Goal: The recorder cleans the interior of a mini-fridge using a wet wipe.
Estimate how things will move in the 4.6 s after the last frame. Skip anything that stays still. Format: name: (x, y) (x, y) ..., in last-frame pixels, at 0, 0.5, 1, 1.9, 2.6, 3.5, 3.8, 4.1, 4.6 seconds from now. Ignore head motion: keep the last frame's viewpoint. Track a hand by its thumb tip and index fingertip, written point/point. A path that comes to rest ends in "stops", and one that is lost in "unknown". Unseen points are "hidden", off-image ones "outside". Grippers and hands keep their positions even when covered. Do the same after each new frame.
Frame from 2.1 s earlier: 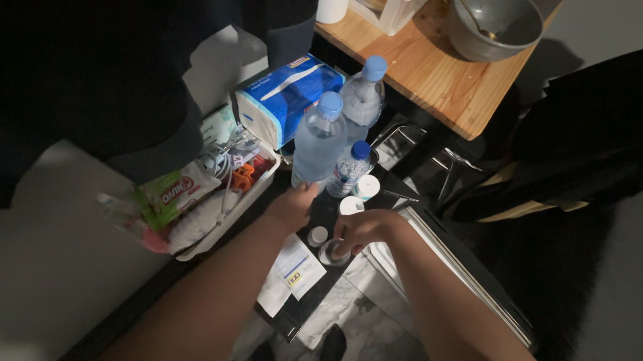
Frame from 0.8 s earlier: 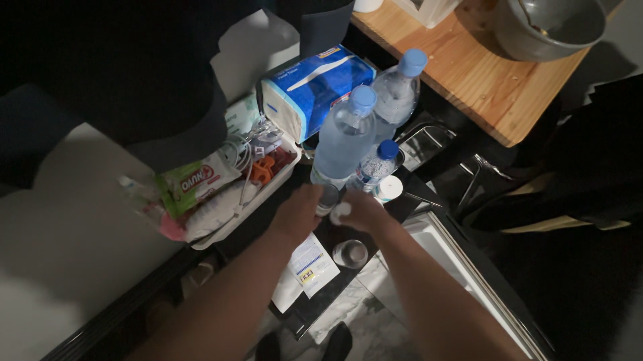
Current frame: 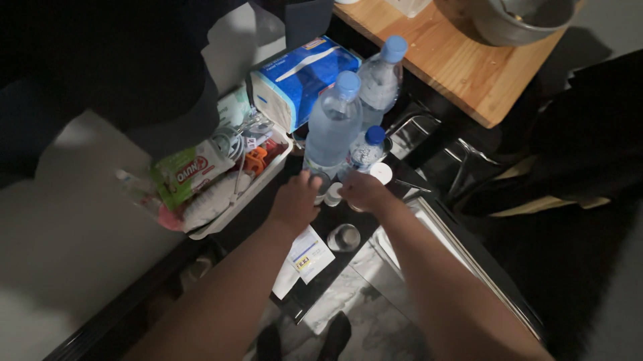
clear bottle with silver cap: (343, 238) (339, 234) (341, 205) (344, 177) stops
white bottle with dark clear cap: (318, 186) (317, 178) (310, 173) stops
mini-fridge door: (457, 266) (457, 266) (457, 266) (457, 266) (469, 284) (462, 248) stops
left hand: (318, 210)/(319, 182) (314, 197)/(318, 186) (312, 203)/(320, 191) (313, 210)/(326, 188) (425, 274)/(449, 260) (455, 293)/(467, 276) (456, 286)/(465, 267) (459, 289)/(470, 269) (465, 289)/(480, 284)
right hand: (338, 193)/(345, 192) (346, 246)/(347, 224) (342, 205)/(351, 194) (345, 210)/(343, 176) (475, 272)/(480, 255) (460, 311)/(487, 306) (461, 300)/(493, 300) (456, 291)/(488, 294) (455, 293)/(474, 279)

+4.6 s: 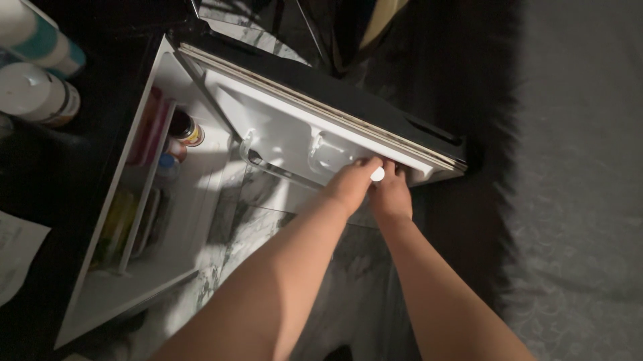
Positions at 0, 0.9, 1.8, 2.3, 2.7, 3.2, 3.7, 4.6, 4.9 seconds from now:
white oval lotion bottle: (375, 175) (356, 171) (317, 161) (305, 156) (266, 164) (133, 198) (19, 195) outside outside
slim white cylindrical bottle: hidden hidden hidden hidden hidden (204, 170) (84, 165) (51, 167) (54, 160)
left hand: (372, 176)/(385, 158) (356, 179)/(359, 161) (323, 171)/(318, 149) (313, 167)/(305, 144) (276, 172)/(266, 148) (158, 210)/(136, 175) (43, 204)/(1, 168) (18, 217)/outside (10, 229)/outside
right hand: (371, 184)/(381, 154) (369, 177)/(379, 159) (355, 179)/(367, 158) (366, 174)/(377, 150) (340, 179)/(351, 160) (211, 183)/(203, 154) (102, 182)/(62, 143) (69, 198)/(24, 127) (124, 143)/(105, 118)

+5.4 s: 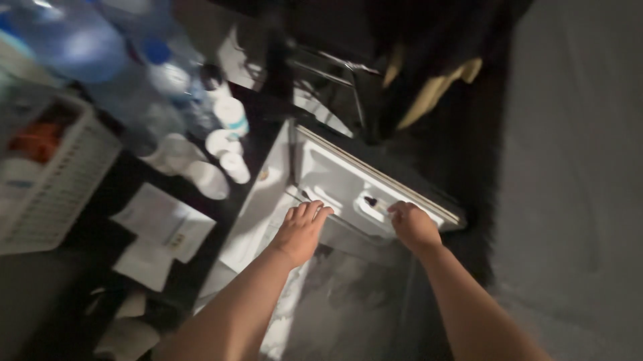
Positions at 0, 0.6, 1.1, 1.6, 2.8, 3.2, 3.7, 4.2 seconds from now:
clear bottle with black nozzle: (380, 206) (380, 206) (384, 201) (391, 201) (287, 160) (286, 148) (282, 143) (282, 143)
left hand: (314, 231)/(330, 211) (344, 229)/(357, 200) (332, 222)/(345, 202) (324, 224)/(338, 197) (265, 227)/(257, 190) (256, 237)/(266, 199) (222, 232)/(230, 228) (157, 273)/(153, 256)
right hand: (397, 216)/(391, 209) (388, 221)/(388, 205) (389, 207)/(390, 203) (391, 212)/(398, 197) (275, 170)/(280, 153) (272, 157)/(277, 140) (289, 167)/(296, 154) (266, 247)/(284, 249)

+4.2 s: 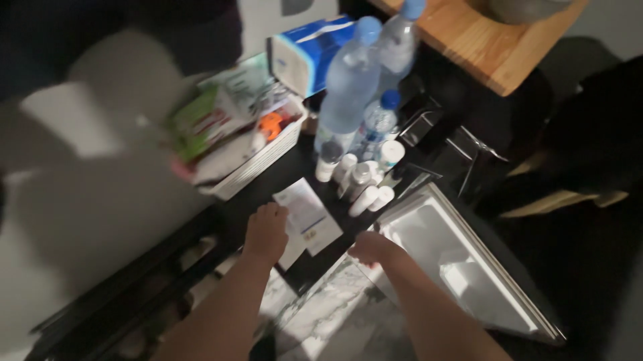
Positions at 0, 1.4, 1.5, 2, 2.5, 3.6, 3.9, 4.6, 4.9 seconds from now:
white wet wipe: (289, 252) (285, 203) (280, 208) (314, 219) (340, 207) (346, 197) (349, 202) (357, 216) (352, 219)
left hand: (282, 229)/(286, 215) (259, 230)/(262, 197) (268, 228)/(262, 193) (298, 215)/(298, 193) (321, 200)/(313, 179) (338, 190)/(335, 178) (337, 189)/(337, 178) (332, 193)/(352, 199) (346, 202)/(348, 182)
right hand: (352, 253)/(366, 263) (296, 211)/(301, 203) (297, 212)/(297, 210) (336, 219)/(328, 217) (392, 211)/(349, 200) (357, 213)/(365, 180) (358, 208)/(356, 184) (393, 202)/(378, 201) (405, 202)/(390, 201)

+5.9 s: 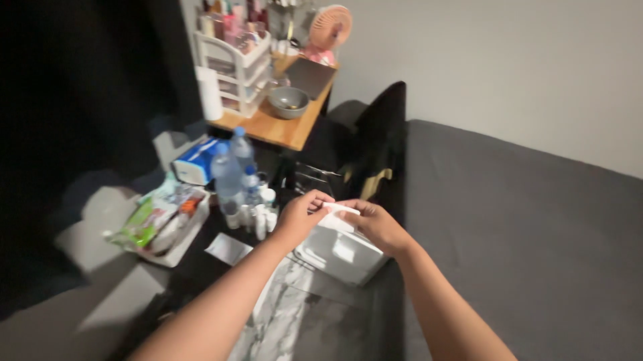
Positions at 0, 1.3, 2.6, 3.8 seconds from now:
white wet wipe: (340, 216) (369, 275) hidden hidden
left hand: (330, 208)/(329, 200) (337, 235)/(343, 212) (352, 221)/(353, 211) (352, 223)/(355, 211)
right hand: (342, 213)/(335, 212) (371, 277)/(373, 275) (354, 267)/(357, 265) (357, 268)/(356, 269)

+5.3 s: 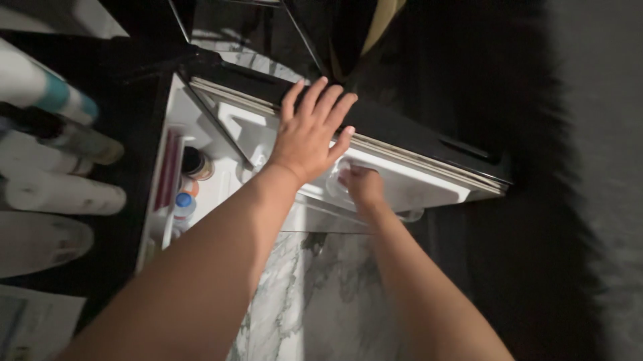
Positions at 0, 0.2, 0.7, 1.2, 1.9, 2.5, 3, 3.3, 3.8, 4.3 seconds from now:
white wet wipe: (343, 178) (347, 174) (357, 169) (409, 182) (374, 168) (375, 172) (356, 181) (348, 185) (347, 185) (358, 187)
right hand: (343, 177)/(346, 174) (349, 166)/(350, 164) (373, 164)/(363, 156) (408, 180)/(403, 175) (385, 176)/(379, 175) (388, 177)/(383, 169) (380, 182)/(376, 177) (360, 192)/(346, 184) (362, 190)/(360, 184) (368, 191)/(363, 187)

